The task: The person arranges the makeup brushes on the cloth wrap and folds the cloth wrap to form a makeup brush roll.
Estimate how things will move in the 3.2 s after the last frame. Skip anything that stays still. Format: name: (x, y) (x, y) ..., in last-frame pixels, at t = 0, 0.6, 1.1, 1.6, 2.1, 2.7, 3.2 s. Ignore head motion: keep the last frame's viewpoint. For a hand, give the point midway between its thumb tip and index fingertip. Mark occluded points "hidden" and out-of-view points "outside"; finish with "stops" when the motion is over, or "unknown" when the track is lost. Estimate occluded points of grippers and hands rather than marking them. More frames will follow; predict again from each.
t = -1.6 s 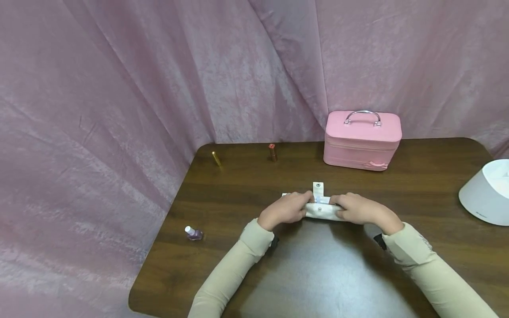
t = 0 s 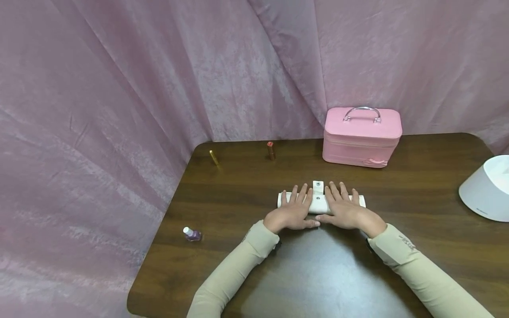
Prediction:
left hand: (313, 205) (314, 215) (315, 212) (316, 214) (315, 213) (314, 218) unknown
right hand: (318, 201) (321, 189) (317, 185) (318, 192) (318, 197) (317, 205) unknown

